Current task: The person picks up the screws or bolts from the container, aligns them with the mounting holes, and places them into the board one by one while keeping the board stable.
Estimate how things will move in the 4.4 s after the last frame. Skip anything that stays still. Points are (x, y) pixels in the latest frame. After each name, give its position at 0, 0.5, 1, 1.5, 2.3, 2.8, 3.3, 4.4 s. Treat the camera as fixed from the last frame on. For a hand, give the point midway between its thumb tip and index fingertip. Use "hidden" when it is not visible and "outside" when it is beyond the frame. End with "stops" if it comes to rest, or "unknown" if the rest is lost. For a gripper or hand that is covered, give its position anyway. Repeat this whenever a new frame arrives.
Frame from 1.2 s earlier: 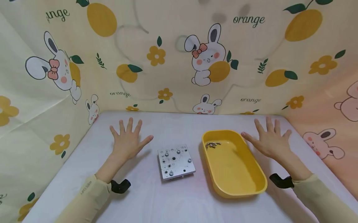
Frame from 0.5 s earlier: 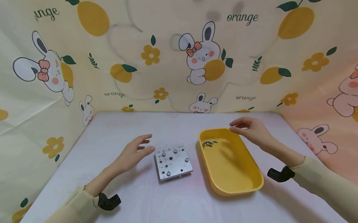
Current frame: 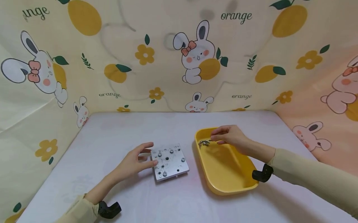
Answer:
small silver screw: hidden hidden hidden hidden hidden (203, 139) (191, 142) (163, 159)
right hand: (215, 136) (208, 141) (206, 145) (203, 145) (202, 146) (206, 138) (194, 137) (166, 156)

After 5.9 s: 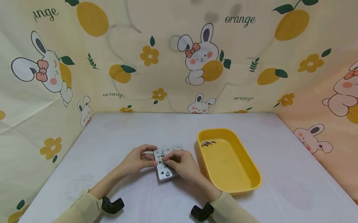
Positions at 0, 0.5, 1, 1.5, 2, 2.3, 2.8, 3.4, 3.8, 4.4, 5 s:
right hand: (168, 161) (168, 161) (168, 162) (178, 154) (212, 130) (209, 139) (207, 143) (205, 144) (206, 146) (208, 145) (209, 140)

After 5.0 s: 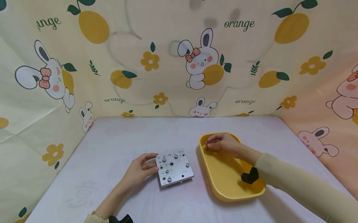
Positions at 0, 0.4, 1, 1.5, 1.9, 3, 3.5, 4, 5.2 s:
thick silver bolt: hidden (208, 143) (209, 138) (187, 146) (175, 156) (170, 157) (170, 162) stops
right hand: (211, 144) (211, 141) (211, 136) (191, 144) (178, 154) (172, 153) (170, 158) (173, 159) (174, 162)

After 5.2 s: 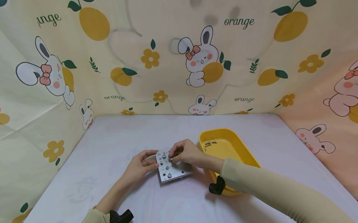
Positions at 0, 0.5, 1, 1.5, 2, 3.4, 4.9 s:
right hand: (174, 159) (175, 153) (203, 129) (212, 138) (210, 145) (207, 154) (209, 137)

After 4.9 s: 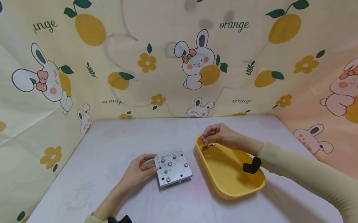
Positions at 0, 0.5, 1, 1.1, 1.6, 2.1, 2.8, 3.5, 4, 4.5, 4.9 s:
small silver screw: (204, 141) (174, 147) (164, 152) (162, 153) (156, 155) (157, 156) stops
right hand: (207, 139) (178, 144) (168, 150) (166, 151) (160, 153) (161, 155) (161, 155) (161, 154) (181, 137) (210, 136) (213, 142)

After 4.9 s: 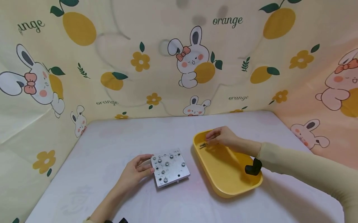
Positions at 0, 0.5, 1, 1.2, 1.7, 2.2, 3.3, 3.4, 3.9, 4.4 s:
slender silver screw: hidden hidden hidden hidden hidden (204, 147) (176, 138) (170, 139) (161, 150) (156, 149)
right hand: (210, 141) (206, 146) (206, 148) (207, 148) (206, 150) (207, 150) (179, 133) (173, 134) (163, 146) (158, 145)

